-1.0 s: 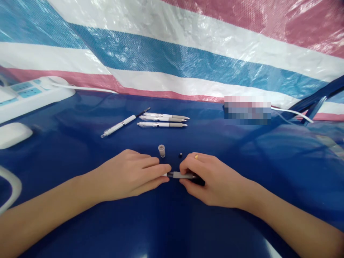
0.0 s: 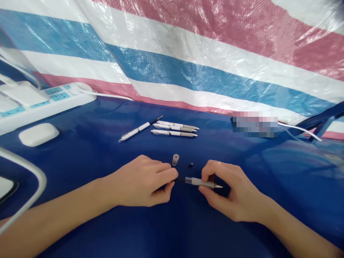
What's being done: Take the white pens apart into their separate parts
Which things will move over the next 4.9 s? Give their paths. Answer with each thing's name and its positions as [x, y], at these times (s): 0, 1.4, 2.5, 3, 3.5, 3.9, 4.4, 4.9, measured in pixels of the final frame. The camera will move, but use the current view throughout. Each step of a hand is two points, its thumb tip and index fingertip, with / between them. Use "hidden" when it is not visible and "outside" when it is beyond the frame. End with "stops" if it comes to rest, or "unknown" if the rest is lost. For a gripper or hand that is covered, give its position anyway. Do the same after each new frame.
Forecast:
grey pen grip: [199, 182] [201, 179] [190, 181] [185, 192] [185, 189] [184, 185] [183, 184] [184, 201]
metal pen tip cone: [218, 186] [222, 186] [205, 182] [199, 191] hidden hidden hidden hidden
left hand: [170, 181]/[171, 183] [146, 132]/[152, 123] [174, 188]/[169, 181] [183, 197]/[167, 200] [181, 191]/[166, 196] [178, 187]/[165, 192] [177, 185]/[165, 191] [190, 198]/[159, 217]
right hand: [204, 188]/[206, 186] [206, 185]/[206, 186] [194, 188]/[196, 183] [190, 203]/[193, 197] [192, 197]/[202, 199] [192, 192]/[193, 191] [193, 187]/[192, 189] [212, 210]/[198, 209]

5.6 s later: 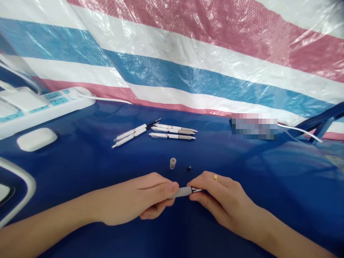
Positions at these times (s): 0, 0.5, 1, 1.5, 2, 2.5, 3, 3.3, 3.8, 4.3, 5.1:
grey pen grip: [181, 192] [178, 221] [179, 184] [162, 179] [161, 148] [163, 162] stops
metal pen tip cone: [196, 190] hidden hidden hidden [198, 170] [195, 170] hidden hidden hidden hidden hidden
white pen barrel with refill: [164, 135] [164, 135] [164, 135] [164, 135] [164, 135] [164, 135] [164, 135] [164, 135] [166, 139] [163, 139] [180, 168]
grey pen grip: [184, 137] [184, 137] [184, 137] [184, 137] [184, 137] [184, 137] [184, 137] [184, 137] [183, 137] [180, 134] [206, 168]
metal pen tip cone: [193, 138] [193, 138] [193, 138] [193, 138] [193, 138] [193, 138] [193, 138] [193, 138] [191, 136] [189, 132] [220, 168]
left hand: [178, 186]/[163, 209] [186, 206]/[146, 225] [178, 178]/[161, 205] [163, 176]/[175, 175] [164, 152]/[161, 153] [165, 168]/[165, 165] [149, 149]/[156, 149] [157, 144]/[163, 139] [159, 146]/[161, 138] [157, 143]/[156, 141] [161, 170]/[171, 166]
right hand: [194, 197]/[187, 192] [195, 224]/[192, 221] [202, 202]/[192, 197] [203, 173]/[191, 165] [201, 173]/[195, 173] [198, 174]/[191, 171] [195, 171]/[191, 160] [196, 167]/[192, 159] [196, 168]/[192, 159] [197, 167]/[192, 159] [213, 172]/[206, 162]

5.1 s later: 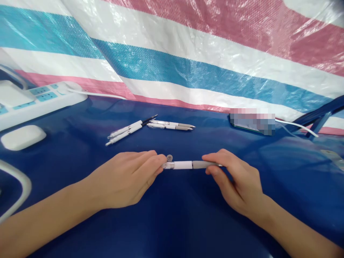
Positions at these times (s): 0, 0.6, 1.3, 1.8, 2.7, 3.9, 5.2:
white pen barrel with refill: [176, 166] [172, 181] [169, 177] [170, 177] [170, 184] [155, 183] [132, 129]
grey pen grip: [203, 165] [184, 180] [184, 175] [184, 177] [185, 184] [197, 181] [193, 156]
metal pen tip cone: [218, 165] [207, 170] [197, 175] hidden hidden [220, 177] [208, 157]
left hand: [156, 168]/[167, 164] [170, 188]/[168, 184] [168, 179]/[164, 183] [166, 180]/[162, 185] [167, 185]/[172, 191] [165, 187]/[163, 196] [136, 133]/[143, 128]
right hand: [211, 169]/[203, 159] [190, 184]/[187, 182] [189, 181]/[188, 174] [189, 180]/[190, 182] [202, 182]/[192, 188] [206, 185]/[203, 175] [200, 160]/[201, 156]

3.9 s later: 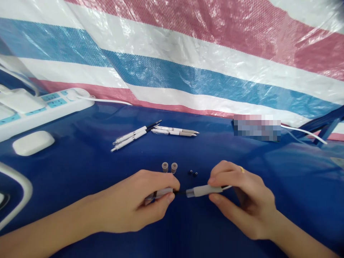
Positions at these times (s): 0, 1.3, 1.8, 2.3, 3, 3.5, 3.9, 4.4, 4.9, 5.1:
white pen barrel with refill: [161, 193] [138, 137] [139, 134] [133, 140] stops
grey pen grip: [203, 191] [198, 163] [198, 161] [195, 206] [184, 203] [181, 201] [182, 204] outside [186, 227] [139, 183]
metal pen tip cone: [227, 187] [213, 165] [214, 161] [206, 177] [193, 203] [191, 200] [191, 204] [197, 188] [202, 175] [204, 169]
left hand: [170, 196]/[168, 206] [142, 140]/[148, 135] [143, 138]/[144, 134] [181, 234]/[184, 210] [184, 206]/[171, 212] [181, 205]/[168, 208] [182, 208]/[170, 219] outside [187, 222]/[160, 256] [143, 180]/[155, 185]
right hand: [213, 196]/[210, 187] [206, 169]/[206, 165] [206, 164]/[204, 161] [201, 220]/[206, 212] [195, 208]/[190, 208] [190, 206]/[186, 207] [196, 206]/[184, 204] [200, 255]/outside [215, 221]/[204, 214] [207, 172]/[200, 171]

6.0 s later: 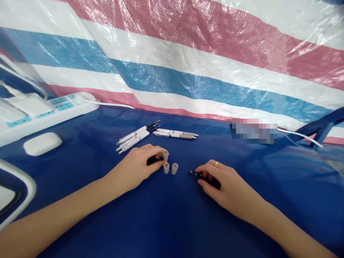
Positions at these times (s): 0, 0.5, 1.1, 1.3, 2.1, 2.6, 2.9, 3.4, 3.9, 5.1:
white pen barrel with refill: [169, 134] [169, 134] [169, 134] [169, 136] [179, 200] [182, 198] [180, 194] [178, 193] [178, 192] [177, 189]
grey pen grip with metal tip: [188, 137] [188, 137] [188, 137] [184, 138] [206, 198] [191, 200] [193, 195] [192, 194] [193, 193] [191, 189]
left hand: [163, 161]/[167, 159] [157, 160]/[166, 150] [148, 148]/[160, 140] [146, 146]/[159, 138] unknown
right hand: [204, 180]/[195, 175] [202, 149]/[196, 144] [187, 141]/[185, 139] [187, 141]/[184, 139] [218, 192]/[209, 191] [198, 201]/[199, 208] [197, 206]/[194, 195] [198, 198]/[195, 194] [199, 196]/[197, 194] [201, 191]/[199, 193]

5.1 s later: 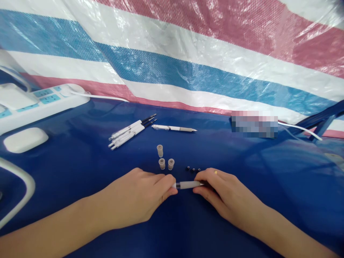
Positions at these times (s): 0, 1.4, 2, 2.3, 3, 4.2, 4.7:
white pen barrel with refill: [173, 186] hidden [166, 185] [162, 185] [163, 183] [137, 126] [138, 127]
grey pen grip with metal tip: [188, 185] [189, 185] [205, 184] [220, 180] [225, 178] [213, 162] [207, 166]
left hand: [171, 187]/[164, 196] [172, 188]/[176, 185] [168, 187]/[171, 190] [166, 186]/[171, 191] [169, 185]/[173, 185] [138, 130]/[145, 112] [140, 133]/[142, 129]
right hand: [198, 187]/[196, 189] [197, 187]/[195, 188] [211, 191]/[216, 188] [228, 185]/[233, 183] [233, 184]/[240, 180] [221, 167]/[225, 163] [216, 171]/[218, 169]

